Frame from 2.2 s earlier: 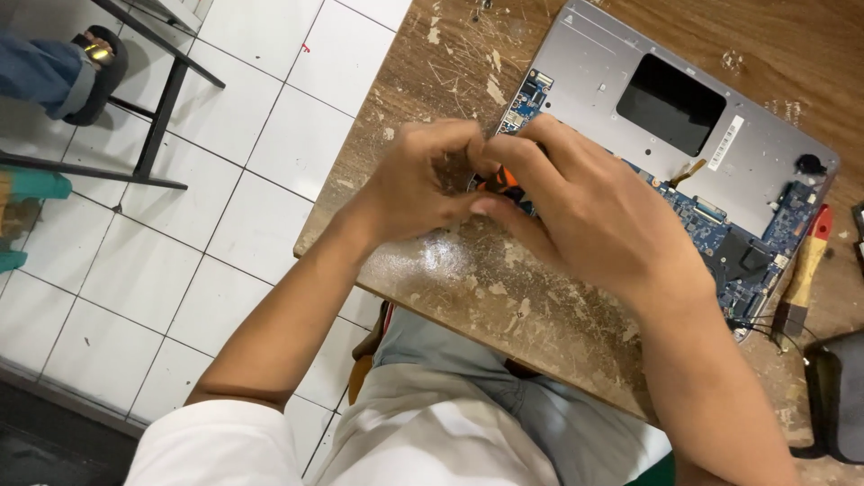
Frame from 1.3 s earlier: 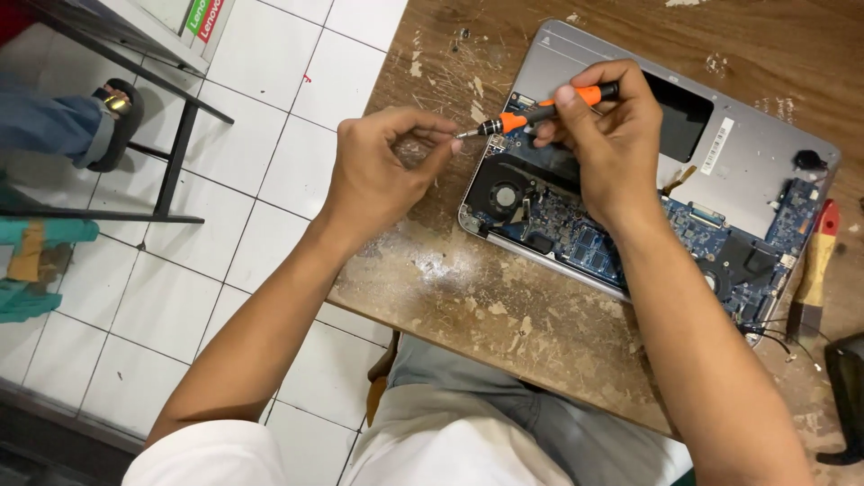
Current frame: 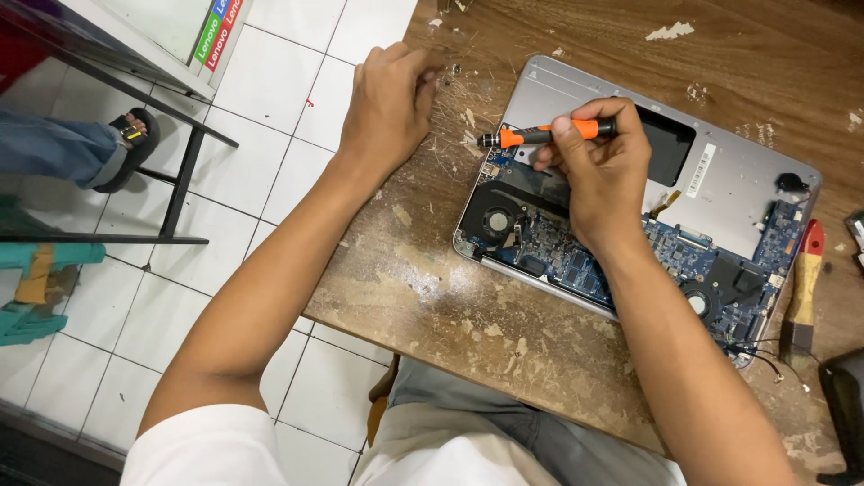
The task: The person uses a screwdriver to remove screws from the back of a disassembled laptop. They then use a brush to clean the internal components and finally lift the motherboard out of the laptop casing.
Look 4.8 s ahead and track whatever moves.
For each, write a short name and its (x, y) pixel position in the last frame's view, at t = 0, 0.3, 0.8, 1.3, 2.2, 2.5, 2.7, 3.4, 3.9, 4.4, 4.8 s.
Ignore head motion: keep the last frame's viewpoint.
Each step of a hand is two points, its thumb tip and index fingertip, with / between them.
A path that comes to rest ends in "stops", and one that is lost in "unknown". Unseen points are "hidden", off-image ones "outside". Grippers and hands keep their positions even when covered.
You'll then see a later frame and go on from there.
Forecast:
orange and black screwdriver: (544, 134) (548, 136) (545, 137) (546, 137) (531, 173) (512, 186) (517, 190) (495, 215) (491, 225) (462, 227) (478, 212)
left hand: (435, 83)/(445, 68) (458, 87)/(453, 68) (474, 49)/(469, 50) (486, 77)/(459, 49) (448, 215)/(454, 211) (454, 215)/(454, 211) (455, 213)/(455, 210) (450, 214)/(454, 209) (476, 238)/(492, 213) (503, 234)/(461, 224) (484, 223)/(491, 200)
right hand: (560, 122)/(576, 118) (561, 122)/(585, 107) (557, 123)/(584, 111) (558, 122)/(585, 110) (535, 166)/(562, 116) (511, 190)/(532, 136) (517, 189)/(537, 138) (477, 223)/(490, 182) (465, 242)/(502, 227) (464, 227)/(478, 224) (474, 241)/(471, 203)

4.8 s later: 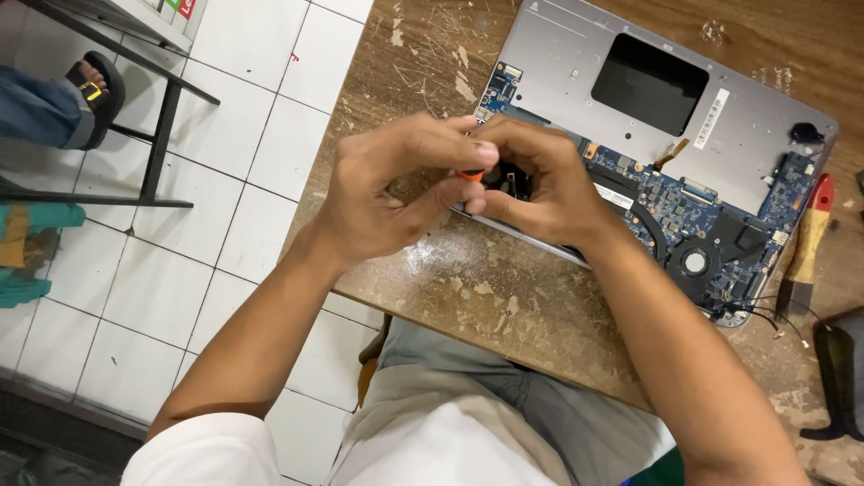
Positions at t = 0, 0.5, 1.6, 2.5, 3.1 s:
left hand: (477, 183)/(486, 156) (477, 184)/(485, 152) (510, 206)/(475, 155) (501, 203)/(489, 145) (491, 182)/(491, 155)
right hand: (467, 204)/(464, 163) (475, 196)/(456, 176) (467, 191)/(479, 187) (470, 196)/(448, 174) (467, 210)/(445, 172)

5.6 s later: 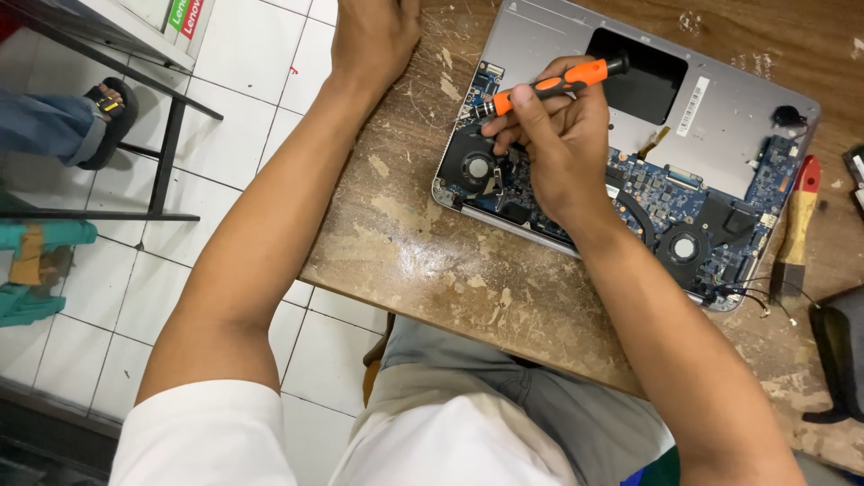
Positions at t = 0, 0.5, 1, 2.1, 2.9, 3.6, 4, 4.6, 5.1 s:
orange and black screwdriver: (549, 86) (545, 94) (659, 178) (697, 119) (664, 127) (676, 116) (661, 106) (662, 91) (665, 91)
right hand: (518, 92)/(541, 83) (516, 98)/(535, 91) (620, 191)/(624, 179) (699, 147)/(719, 92) (677, 149)/(679, 126) (720, 146)/(728, 117) (690, 132)/(704, 121) (708, 116)/(718, 109) (770, 249)/(814, 285)

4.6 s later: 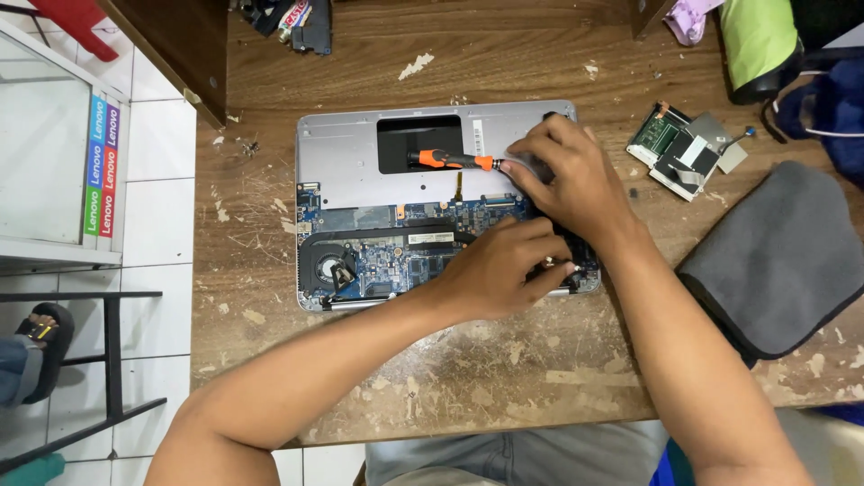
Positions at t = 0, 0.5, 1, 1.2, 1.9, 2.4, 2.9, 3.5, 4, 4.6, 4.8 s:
wooden brush with red tip: (619, 217) (619, 217) (619, 210) (632, 183) (631, 166) (634, 204) (639, 212) (638, 224) (630, 228) (626, 234) (629, 236)
left hand: (566, 268)/(566, 264) (564, 249)/(562, 252) (556, 230)/(561, 225) (554, 225)/(560, 225) (544, 219)/(546, 221) (543, 220)/(547, 220) (541, 221)/(547, 220) (543, 246)/(571, 220) (540, 265)/(552, 256) (543, 253)/(548, 253) (543, 250)/(548, 252)
right hand: (506, 162)/(511, 155) (614, 241)/(663, 256) (627, 246)/(641, 244) (626, 232)/(626, 219) (573, 199)/(589, 181) (564, 239)/(584, 233) (562, 233)/(578, 236) (565, 245)/(571, 244) (570, 250)/(574, 248) (568, 256)/(573, 253) (580, 265)/(580, 265)

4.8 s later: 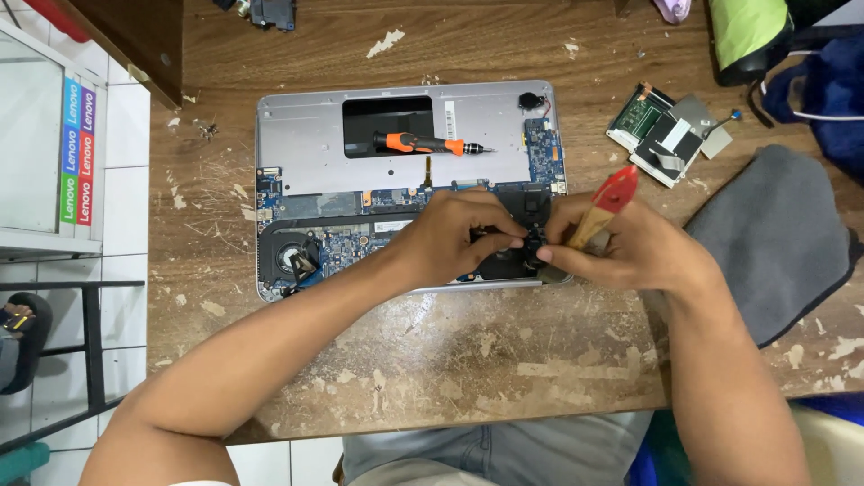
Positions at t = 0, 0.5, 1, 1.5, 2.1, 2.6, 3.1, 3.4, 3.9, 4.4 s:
wooden brush with red tip: (591, 224) (588, 218) (614, 210) (590, 212) (594, 204) (588, 203) (601, 194) (606, 194) (690, 167) (628, 163)
left hand: (515, 239)/(520, 241) (515, 227)/(523, 224) (512, 224)/(522, 217) (497, 272)/(528, 266) (491, 277)/(527, 276) (496, 274)/(528, 278) (498, 273)/(528, 278) (498, 273)/(527, 280) (532, 262)/(535, 247) (529, 276)/(531, 270)
right hand: (551, 255)/(552, 255) (537, 243)/(542, 240) (555, 231)/(570, 242) (538, 239)/(547, 240) (532, 224)/(536, 219) (531, 231)/(535, 229) (532, 217)/(539, 211) (532, 213)/(541, 207) (605, 161)/(616, 182) (562, 179)/(585, 198)

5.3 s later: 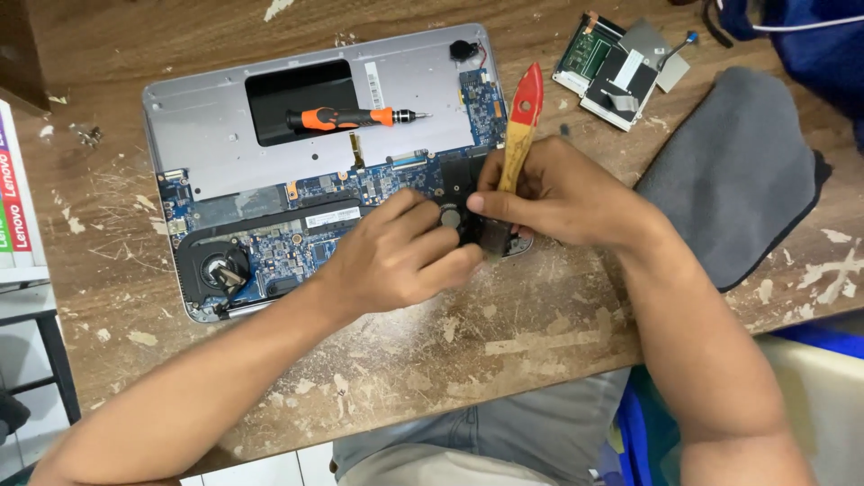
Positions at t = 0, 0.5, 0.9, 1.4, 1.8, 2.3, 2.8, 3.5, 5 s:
wooden brush with red tip: (514, 157) (551, 144) (552, 143) (552, 169) (531, 125) stops
opened silver laptop with blue motherboard: (335, 169) (335, 169) (335, 169) (335, 169) (339, 177) (343, 171) (339, 160) (312, 166) (341, 171)
left hand: (481, 259)/(465, 254) (481, 248)/(474, 228) (488, 248)/(481, 218) (419, 203)/(397, 176) (172, 155)/(121, 151) (150, 195)/(178, 194) (150, 172)/(161, 173) (88, 170)/(135, 164) (154, 163)/(160, 181)
right hand: (478, 203)/(484, 212) (498, 179)/(506, 183) (548, 168)/(580, 183) (551, 177)/(569, 151) (500, 144)/(511, 120) (517, 130)/(508, 129) (517, 115)/(513, 115) (552, 103)/(546, 121) (512, 104)/(528, 127)

